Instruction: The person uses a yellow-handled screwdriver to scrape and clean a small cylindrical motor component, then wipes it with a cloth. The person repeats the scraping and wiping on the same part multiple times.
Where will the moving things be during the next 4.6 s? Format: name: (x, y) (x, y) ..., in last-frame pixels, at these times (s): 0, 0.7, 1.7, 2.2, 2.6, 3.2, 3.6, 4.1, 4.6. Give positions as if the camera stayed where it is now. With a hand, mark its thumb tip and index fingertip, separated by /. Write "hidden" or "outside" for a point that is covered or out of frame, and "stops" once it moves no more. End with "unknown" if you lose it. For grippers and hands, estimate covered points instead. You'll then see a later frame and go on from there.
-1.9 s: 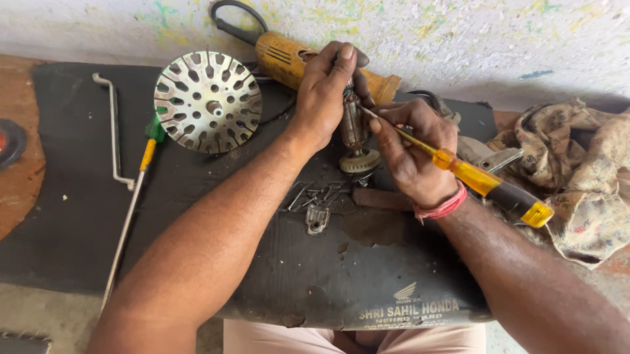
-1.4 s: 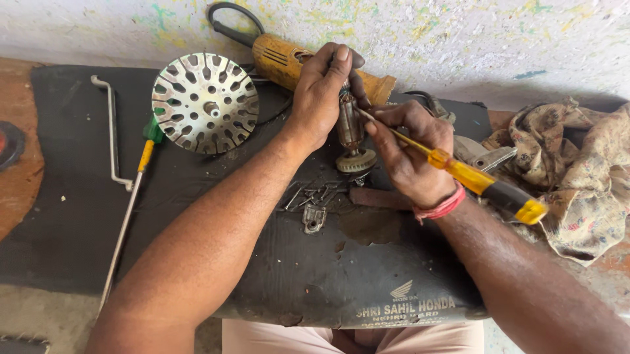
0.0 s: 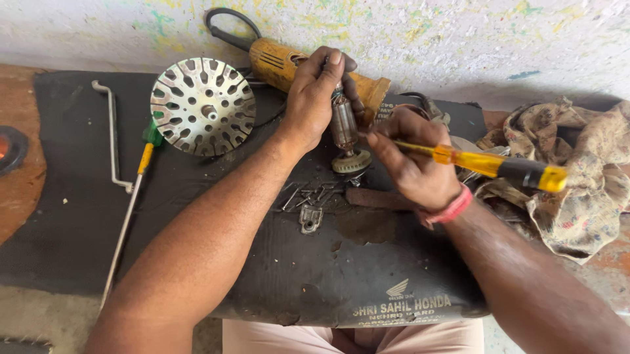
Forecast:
yellow-handled screwdriver: (456, 156) (442, 152) (492, 154) (457, 167) (447, 159) (447, 155) (449, 157) (449, 160) (444, 154)
right hand: (372, 133)/(379, 135) (367, 124)/(377, 124) (396, 131)/(402, 135) (374, 142)/(383, 146) (368, 128)/(376, 129) (368, 124)/(377, 127) (371, 130)/(379, 133) (369, 136)/(378, 139) (367, 129)/(375, 129)

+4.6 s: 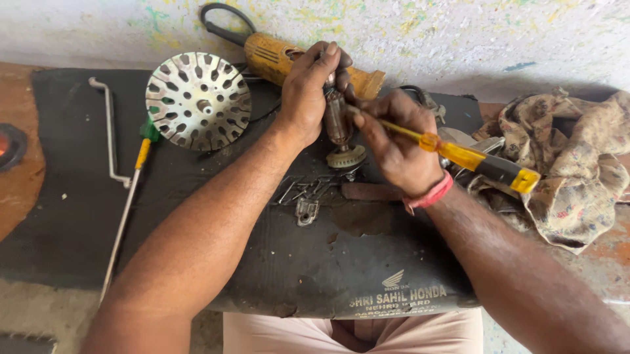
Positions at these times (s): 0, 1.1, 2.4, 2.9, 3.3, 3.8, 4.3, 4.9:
yellow-handled screwdriver: (439, 147) (444, 143) (457, 157) (447, 149) (454, 140) (449, 147) (451, 146) (453, 141)
left hand: (332, 48)/(343, 64) (336, 49)/(347, 65) (350, 57)/(358, 68) (349, 68)/(360, 61) stops
right hand: (363, 122)/(370, 123) (364, 121)/(373, 126) (372, 136)/(380, 139) (366, 120)/(374, 123) (367, 120)/(376, 123) (366, 122)/(374, 126) stops

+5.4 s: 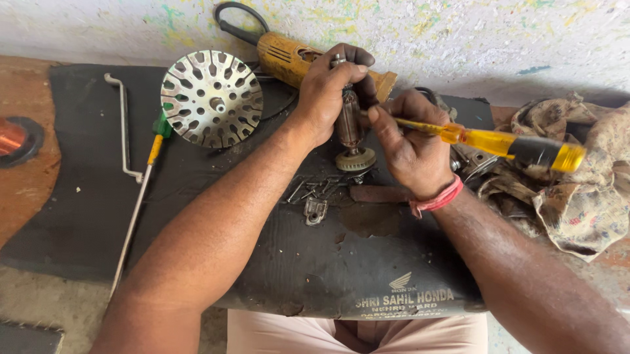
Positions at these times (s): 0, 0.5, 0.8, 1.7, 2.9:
yellow-handled screwdriver: (465, 136) (453, 152) (470, 141) (458, 173) (459, 170)
left hand: (359, 70)/(369, 64) (362, 65)/(367, 65) (362, 55)/(362, 62) (357, 50)/(369, 71) (364, 55)/(370, 72)
right hand: (375, 117)/(386, 127) (371, 118)/(382, 126) (385, 138)/(392, 143) (382, 142)/(390, 138) (385, 140)/(394, 147)

